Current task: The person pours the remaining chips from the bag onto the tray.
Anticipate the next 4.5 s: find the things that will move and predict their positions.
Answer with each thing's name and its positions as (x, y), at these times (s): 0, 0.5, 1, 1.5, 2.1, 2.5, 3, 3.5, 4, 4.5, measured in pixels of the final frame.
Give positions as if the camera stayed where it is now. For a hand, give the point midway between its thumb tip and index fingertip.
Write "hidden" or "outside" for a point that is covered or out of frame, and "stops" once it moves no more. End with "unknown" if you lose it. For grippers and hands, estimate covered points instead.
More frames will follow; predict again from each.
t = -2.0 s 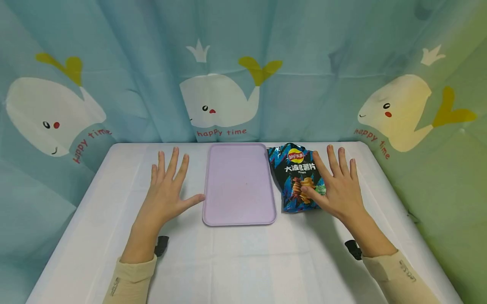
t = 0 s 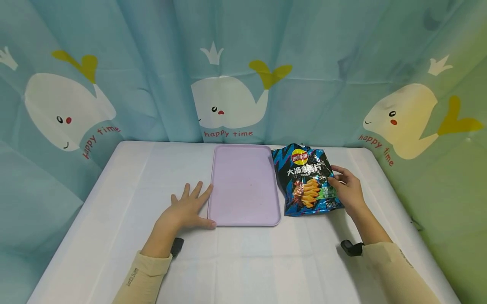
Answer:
blue and black chip bag: (306, 180) (301, 173) (291, 170) (282, 169) (276, 169) (274, 170) (272, 172) stops
right hand: (332, 171) (329, 163) (317, 159) (307, 155) (294, 152) (285, 152) (277, 153) (273, 153) (268, 151) (265, 151)

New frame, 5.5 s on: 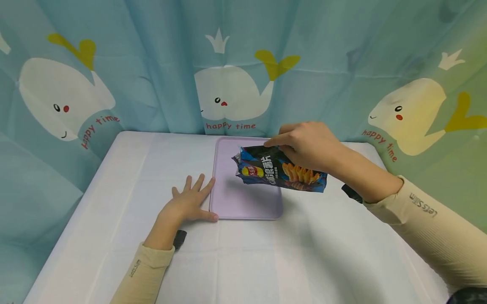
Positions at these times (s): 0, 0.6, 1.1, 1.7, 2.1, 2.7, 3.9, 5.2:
yellow potato chips: hidden hidden (227, 182) (246, 188) (245, 188) stops

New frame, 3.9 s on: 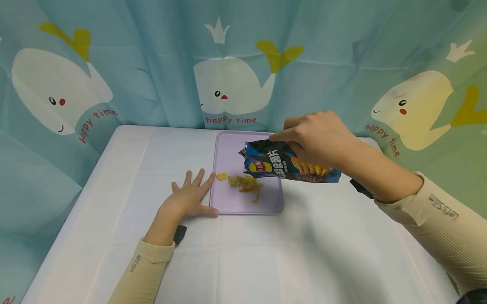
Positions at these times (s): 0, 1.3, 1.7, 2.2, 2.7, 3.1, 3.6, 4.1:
blue and black chip bag: (289, 161) (291, 164) (290, 167) (288, 163) (286, 165) (290, 161) (305, 166) (323, 167)
right hand: (281, 139) (280, 142) (280, 143) (279, 143) (277, 145) (294, 134) (339, 149) (354, 166)

